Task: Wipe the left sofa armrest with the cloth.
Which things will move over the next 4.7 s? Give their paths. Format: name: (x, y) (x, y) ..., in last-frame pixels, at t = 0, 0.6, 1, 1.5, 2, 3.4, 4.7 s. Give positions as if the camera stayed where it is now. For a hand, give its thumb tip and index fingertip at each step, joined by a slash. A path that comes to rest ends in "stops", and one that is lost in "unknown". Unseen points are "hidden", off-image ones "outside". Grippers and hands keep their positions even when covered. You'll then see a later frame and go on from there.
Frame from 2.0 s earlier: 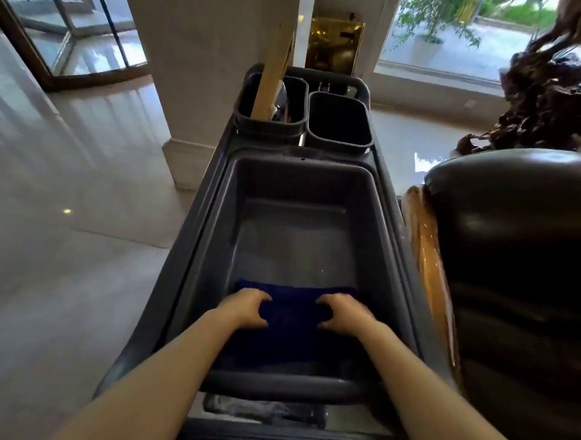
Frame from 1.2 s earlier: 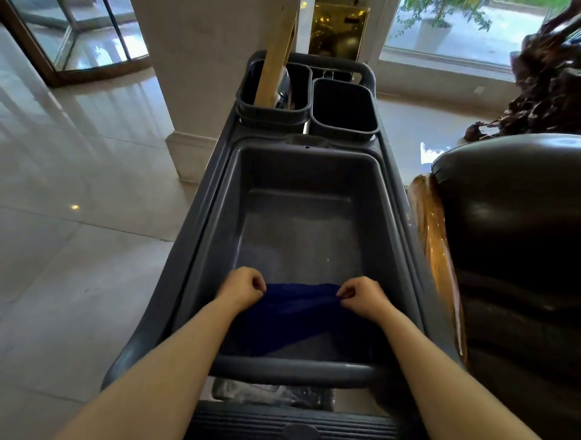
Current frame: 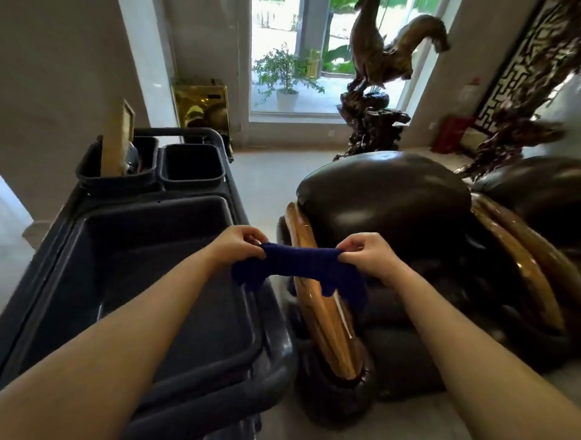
blue cloth: (301, 263) (388, 325) (358, 351) (344, 344) (344, 335) (316, 254) (315, 241)
left hand: (262, 258)/(267, 247) (358, 326)/(358, 320) (333, 352)/(337, 346) (322, 329)/(320, 320) (341, 334)/(334, 318) (315, 264)/(310, 248) (309, 237)/(311, 235)
right hand: (339, 260)/(331, 251) (414, 322)/(413, 317) (379, 347)/(376, 344) (362, 329)/(361, 320) (347, 329)/(353, 313) (319, 261)/(321, 245) (320, 238)/(317, 236)

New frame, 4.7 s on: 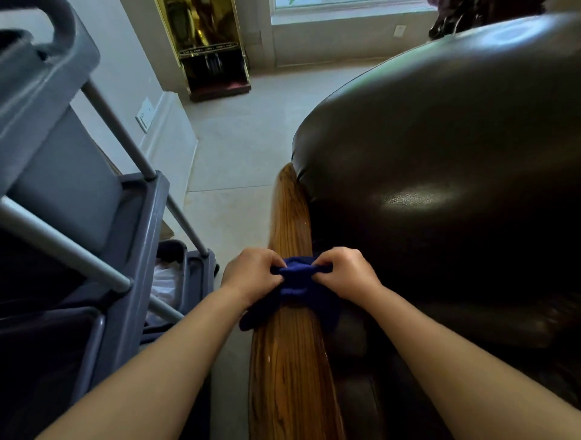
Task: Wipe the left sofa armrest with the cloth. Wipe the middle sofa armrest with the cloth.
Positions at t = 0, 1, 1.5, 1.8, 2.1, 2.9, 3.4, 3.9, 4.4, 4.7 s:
blue cloth: (296, 285) hidden hidden hidden hidden outside outside outside outside outside

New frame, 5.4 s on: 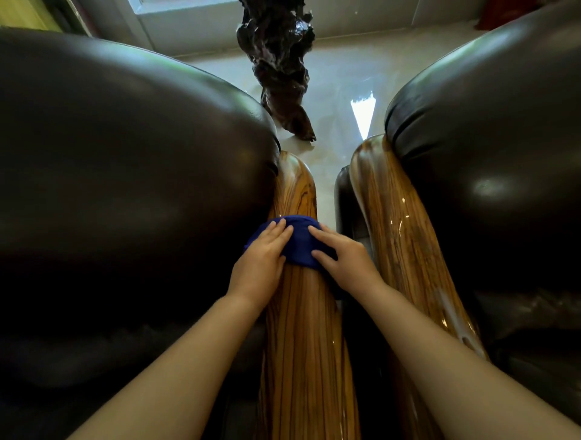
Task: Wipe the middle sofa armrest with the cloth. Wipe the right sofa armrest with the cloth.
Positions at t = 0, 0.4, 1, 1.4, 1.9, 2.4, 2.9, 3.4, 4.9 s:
blue cloth: (300, 241) (304, 250) (363, 358) hidden outside outside outside outside (453, 345)
left hand: (281, 251)/(288, 217) (290, 256)/(296, 241) (314, 362)/(321, 340) unknown
right hand: (313, 253)/(310, 224) (322, 258)/(313, 236) (414, 350)/(400, 335) unknown

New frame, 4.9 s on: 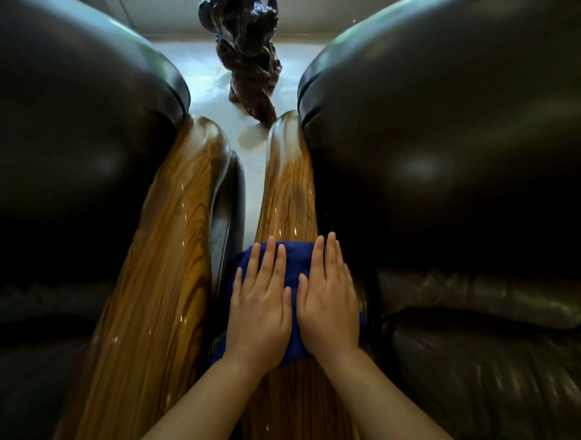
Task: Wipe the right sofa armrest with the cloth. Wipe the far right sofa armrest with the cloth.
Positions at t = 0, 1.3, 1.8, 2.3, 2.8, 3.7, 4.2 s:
blue cloth: (294, 290) (291, 185) (291, 220) (443, 186) hidden hidden hidden
left hand: (286, 288)/(278, 245) (288, 191)/(283, 154) (272, 214)/(280, 202) (361, 127)/(386, 121) unknown
right hand: (302, 274)/(322, 238) (299, 184)/(307, 156) (309, 217)/(307, 208) (533, 152)/(511, 136) unknown

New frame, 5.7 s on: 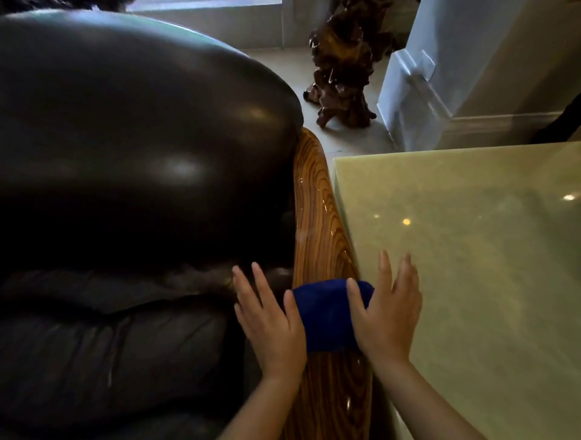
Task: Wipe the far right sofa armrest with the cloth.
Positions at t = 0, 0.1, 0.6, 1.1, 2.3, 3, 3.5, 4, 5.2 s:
blue cloth: (325, 315) (320, 312) (318, 271) (316, 231) (317, 184) (321, 201) (326, 255) (321, 144) hidden
left hand: (288, 289)/(253, 264) (298, 305)/(258, 289) (309, 252)/(281, 223) (307, 210)/(284, 183) (309, 186)/(310, 165) (308, 196)/(314, 191) (306, 254)/(314, 248) (255, 119)/(267, 107) unknown
right hand: (350, 280)/(383, 252) (330, 288)/(373, 260) (323, 255)/(361, 229) (318, 213)/(353, 192) (327, 189)/(325, 170) (334, 199)/(331, 200) (351, 248)/(343, 247) (377, 87)/(366, 97) unknown

